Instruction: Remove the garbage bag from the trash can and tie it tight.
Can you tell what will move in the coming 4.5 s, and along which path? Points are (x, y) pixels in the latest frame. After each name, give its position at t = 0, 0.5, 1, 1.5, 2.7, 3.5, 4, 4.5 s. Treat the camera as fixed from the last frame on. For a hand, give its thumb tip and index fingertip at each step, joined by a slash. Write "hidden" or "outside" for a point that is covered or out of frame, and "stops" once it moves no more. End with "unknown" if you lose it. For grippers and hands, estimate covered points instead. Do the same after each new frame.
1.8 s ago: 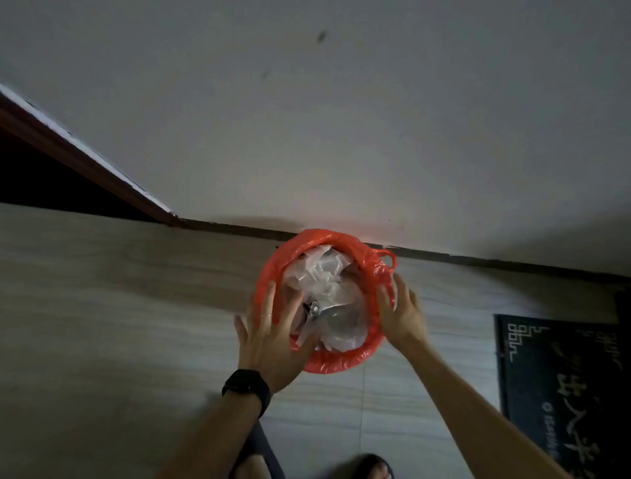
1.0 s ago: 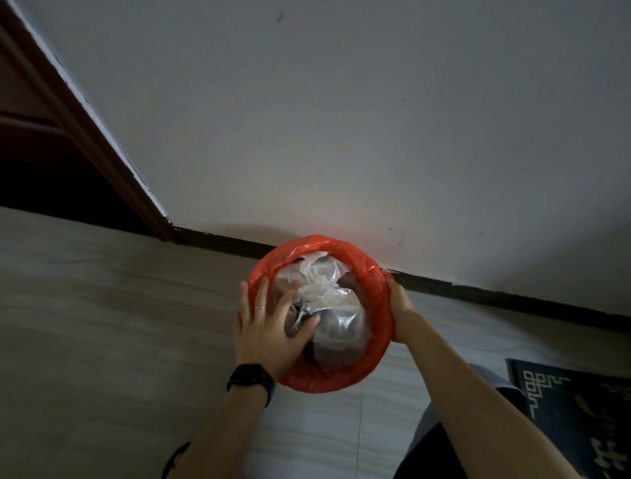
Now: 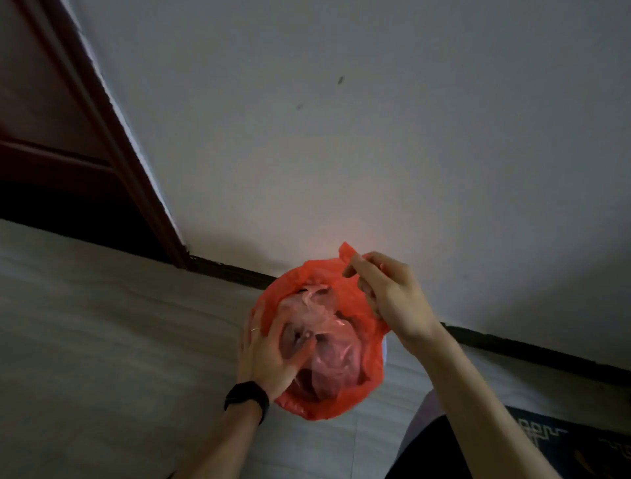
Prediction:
red plastic garbage bag: (321, 338) (325, 347) (314, 346) (329, 360) (334, 329) (349, 319) (371, 308) (96, 301)
left hand: (310, 339)/(288, 308) (260, 360)/(270, 365) (235, 318)/(235, 317) (304, 297)/(308, 301) (253, 358)/(249, 361) (255, 359)/(254, 349) (246, 312)/(230, 307) (43, 226)/(48, 187)
right hand: (353, 252)/(347, 277) (297, 337)/(302, 331) (292, 335)/(297, 327) (306, 282)/(302, 312) (422, 202)/(426, 217) (484, 94)/(489, 119) outside outside

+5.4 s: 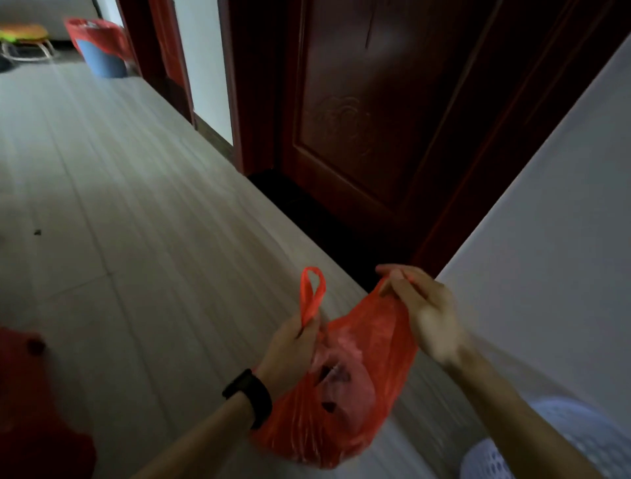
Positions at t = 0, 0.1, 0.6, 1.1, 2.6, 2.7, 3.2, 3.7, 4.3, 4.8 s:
red plastic garbage bag: (337, 387) (341, 395) (336, 410) (314, 424) (328, 440) (330, 441) (331, 445) (324, 442) (326, 448) (325, 456)
left hand: (317, 313)/(322, 333) (347, 310)/(350, 305) (363, 338)/(346, 357) (321, 314)/(324, 326) (340, 398)/(338, 377) (333, 384)/(329, 380) (327, 366)/(323, 398) (320, 356)/(334, 368) (317, 366)/(321, 383) (342, 378)/(339, 400)
right hand: (390, 274)/(374, 292) (386, 268)/(372, 294) (414, 315)/(400, 316) (351, 366)/(351, 387) (375, 366)/(369, 376) (377, 361)/(369, 376) (358, 390)/(357, 415) (367, 367)/(362, 382) (369, 379)/(359, 389) (355, 366)/(343, 387)

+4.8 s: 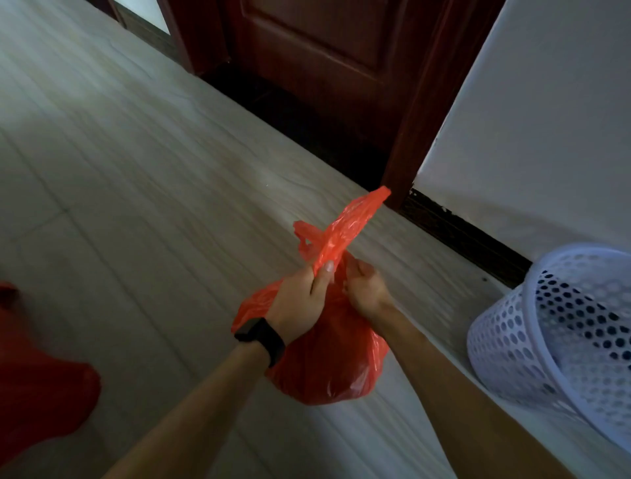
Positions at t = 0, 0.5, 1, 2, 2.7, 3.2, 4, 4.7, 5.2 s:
red plastic garbage bag: (320, 341) (321, 348) (318, 348) (316, 347) (320, 345) (322, 341) (332, 339) (333, 324) (333, 324)
left hand: (329, 262)/(329, 286) (327, 301)/(333, 296) (342, 295)/(333, 299) (336, 285)/(337, 292) (340, 252)/(344, 283) (323, 249)/(311, 234) (282, 302)/(283, 294) (292, 283)/(289, 281) (322, 278)/(330, 284)
right hand: (345, 250)/(334, 275) (343, 250)/(325, 279) (348, 265)/(328, 282) (336, 293)/(338, 289) (347, 281)/(356, 278) (349, 263)/(335, 274) (407, 296)/(393, 309) (409, 290)/(388, 289) (364, 301)/(356, 310)

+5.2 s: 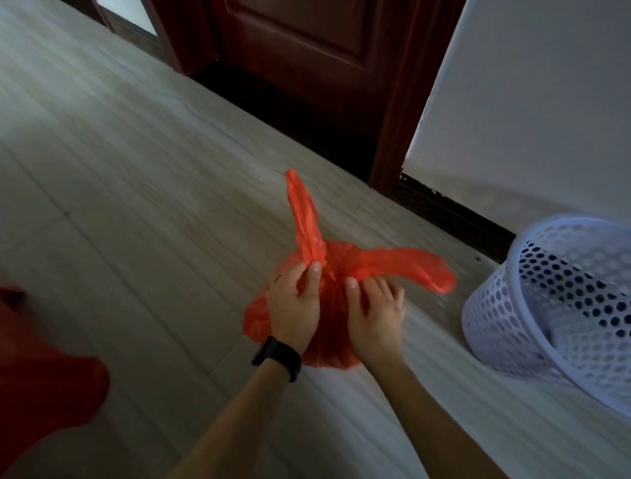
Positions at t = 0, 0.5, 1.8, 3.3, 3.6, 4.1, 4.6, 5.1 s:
red plastic garbage bag: (325, 304) (330, 308) (331, 336) (329, 331) (328, 331) (330, 332) (330, 328) (328, 322)
left hand: (313, 260)/(322, 267) (321, 269)/(328, 287) (353, 288)/(346, 289) (343, 268)/(348, 271) (343, 279)/(335, 287) (333, 281)/(328, 281) (312, 295)/(308, 281) (375, 314)/(355, 278)
right hand: (354, 281)/(348, 291) (365, 263)/(356, 280) (353, 259)/(348, 278) (364, 269)/(365, 277) (354, 277)/(360, 282) (364, 272)/(364, 276) (387, 295)/(388, 300) (420, 237)/(404, 266)

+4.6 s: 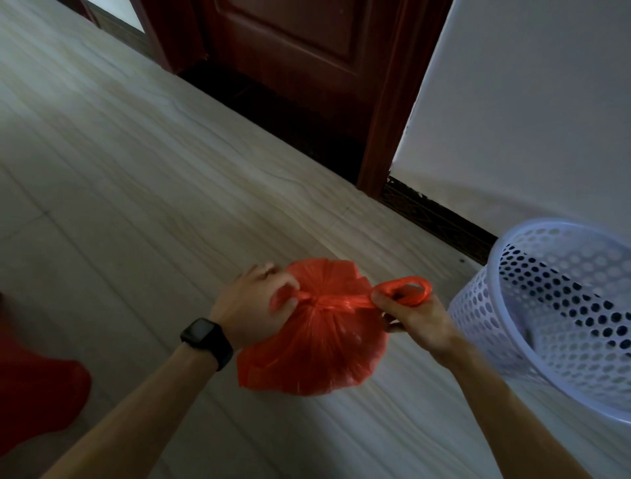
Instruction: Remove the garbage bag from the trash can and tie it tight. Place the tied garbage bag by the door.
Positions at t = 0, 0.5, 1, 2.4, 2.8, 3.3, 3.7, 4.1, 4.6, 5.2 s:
red plastic garbage bag: (315, 329) (313, 323) (312, 317) hidden hidden hidden hidden hidden hidden hidden
left hand: (298, 296)/(295, 283) (360, 315)/(342, 279) (373, 323)/(345, 279) unknown
right hand: (372, 297)/(373, 301) (404, 239)/(388, 268) (362, 265)/(365, 288) unknown

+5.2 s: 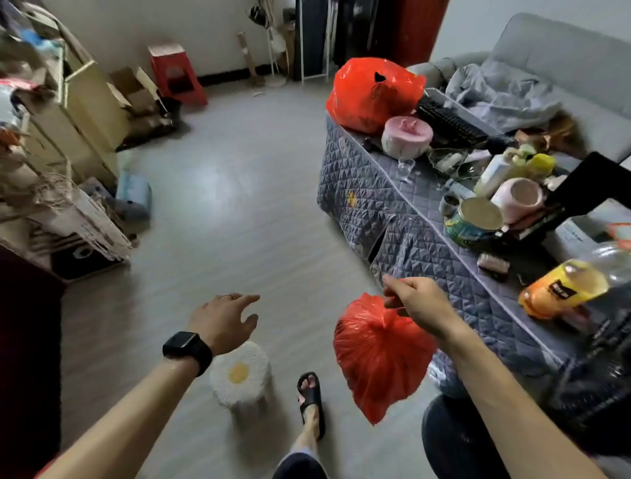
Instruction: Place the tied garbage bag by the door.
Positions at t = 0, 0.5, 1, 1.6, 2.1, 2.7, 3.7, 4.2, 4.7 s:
red plastic garbage bag: (383, 354) (319, 159) (293, 90) (278, 27) (315, 4) outside outside (445, 29) (445, 63)
left hand: (257, 312)/(259, 292) (257, 163)/(255, 154) (239, 101)/(236, 99) (251, 30)/(251, 28) outside outside outside (439, 8)/(443, 9) (448, 34)/(459, 27)
right hand: (383, 273)/(381, 299) (331, 123)/(330, 135) (289, 65)/(289, 71) (293, 10)/(293, 13) outside outside outside (453, 27)/(448, 29) (453, 61)/(448, 66)

